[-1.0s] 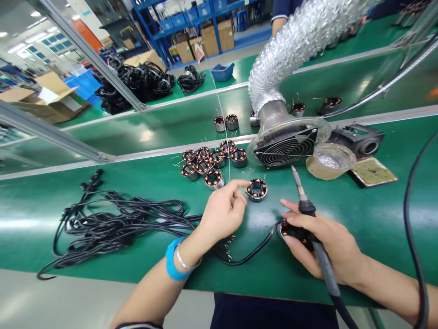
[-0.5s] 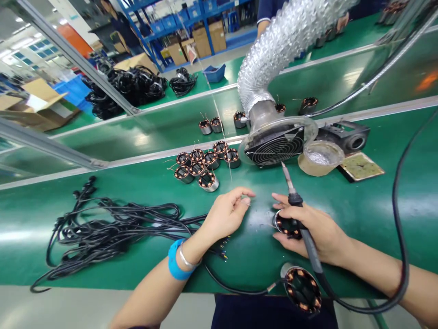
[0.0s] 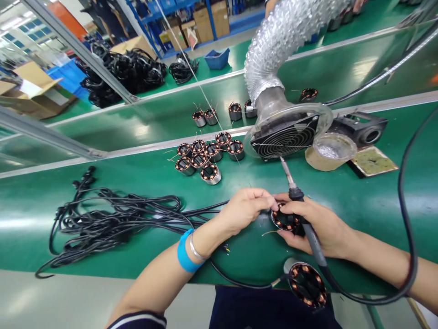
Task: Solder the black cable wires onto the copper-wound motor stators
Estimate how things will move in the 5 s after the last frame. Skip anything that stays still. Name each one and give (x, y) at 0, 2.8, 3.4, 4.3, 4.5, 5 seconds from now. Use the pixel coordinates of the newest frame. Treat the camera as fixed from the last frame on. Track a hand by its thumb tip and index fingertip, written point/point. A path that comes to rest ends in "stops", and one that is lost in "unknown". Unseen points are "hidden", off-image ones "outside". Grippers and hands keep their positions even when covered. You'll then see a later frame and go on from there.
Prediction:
soldering iron: (305, 222) (316, 221) (324, 226) (304, 218) (302, 217) (299, 222)
thin solder wire: (204, 96) (194, 87) (232, 38) (179, 61) (190, 70) (204, 70)
left hand: (276, 198)/(272, 211) (183, 209)/(184, 213) (263, 211)/(265, 206) (261, 204)/(265, 213) (257, 200)/(258, 205) (265, 197)/(256, 209)
right hand: (284, 226)/(279, 211) (284, 231)/(287, 206) (299, 220)/(293, 209) (270, 207)/(277, 204) (269, 207)/(278, 202) (266, 217)/(268, 211)

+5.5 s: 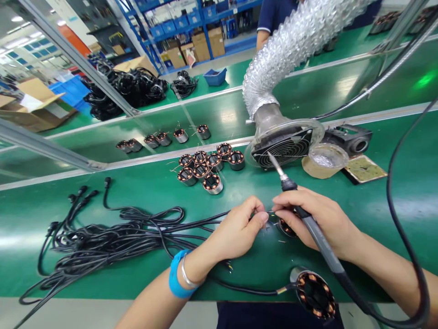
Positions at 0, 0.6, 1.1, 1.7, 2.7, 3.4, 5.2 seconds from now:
soldering iron: (306, 218) (307, 217) (347, 228) (344, 230) (339, 252) (332, 227) (354, 242)
thin solder wire: (208, 106) (202, 119) (203, 122) (206, 126) (209, 128) (210, 126) (204, 124)
right hand: (282, 207)/(275, 205) (288, 209)/(276, 205) (322, 218)/(314, 212) (321, 223)/(313, 215) (320, 246)/(306, 231) (315, 227)/(314, 201) (341, 238)/(327, 230)

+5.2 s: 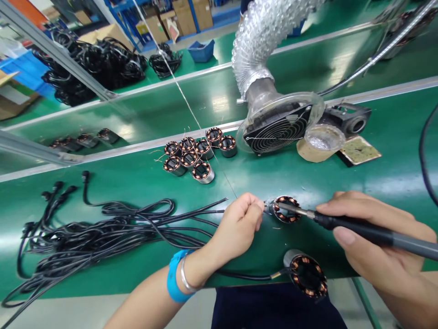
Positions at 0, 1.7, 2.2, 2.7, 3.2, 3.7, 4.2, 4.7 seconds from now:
soldering iron: (352, 228) (341, 227) (309, 227) (316, 227) (314, 226) (374, 270) (362, 272) (362, 285)
thin solder wire: (186, 102) (187, 101) (159, 96) (185, 94) (176, 92) (178, 94) (187, 103) (188, 103)
left hand: (262, 200)/(257, 217) (264, 201)/(261, 222) (265, 208)/(262, 219) (272, 203)/(262, 220) (265, 204)/(258, 220) (266, 208)/(263, 225) stops
right hand: (338, 224)/(324, 216) (302, 210)/(297, 206) (284, 213)/(276, 214) (284, 218)/(281, 210) (284, 212)/(279, 206) (343, 255)/(320, 234) (337, 254)/(314, 240) (335, 264)/(308, 247)

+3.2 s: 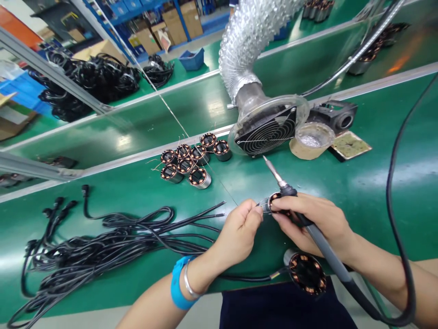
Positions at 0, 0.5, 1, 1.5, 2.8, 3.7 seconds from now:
soldering iron: (308, 224) (363, 263) (353, 266) (354, 279) (377, 189) (301, 210)
black power cable: (201, 218) (200, 218) (199, 219) (200, 219) (198, 237) (195, 233)
thin solder wire: (166, 104) (168, 106) (177, 114) (178, 113) (172, 109) (154, 105)
left hand: (261, 205)/(256, 222) (262, 209)/(261, 226) (263, 210)/(259, 228) (263, 210)/(259, 228) (265, 207)/(264, 224) (262, 204)/(258, 213)
right hand: (279, 212)/(273, 206) (335, 250)/(311, 231) (330, 249)/(306, 238) (329, 260)/(301, 245) (344, 176)/(340, 158) (275, 205)/(269, 201)

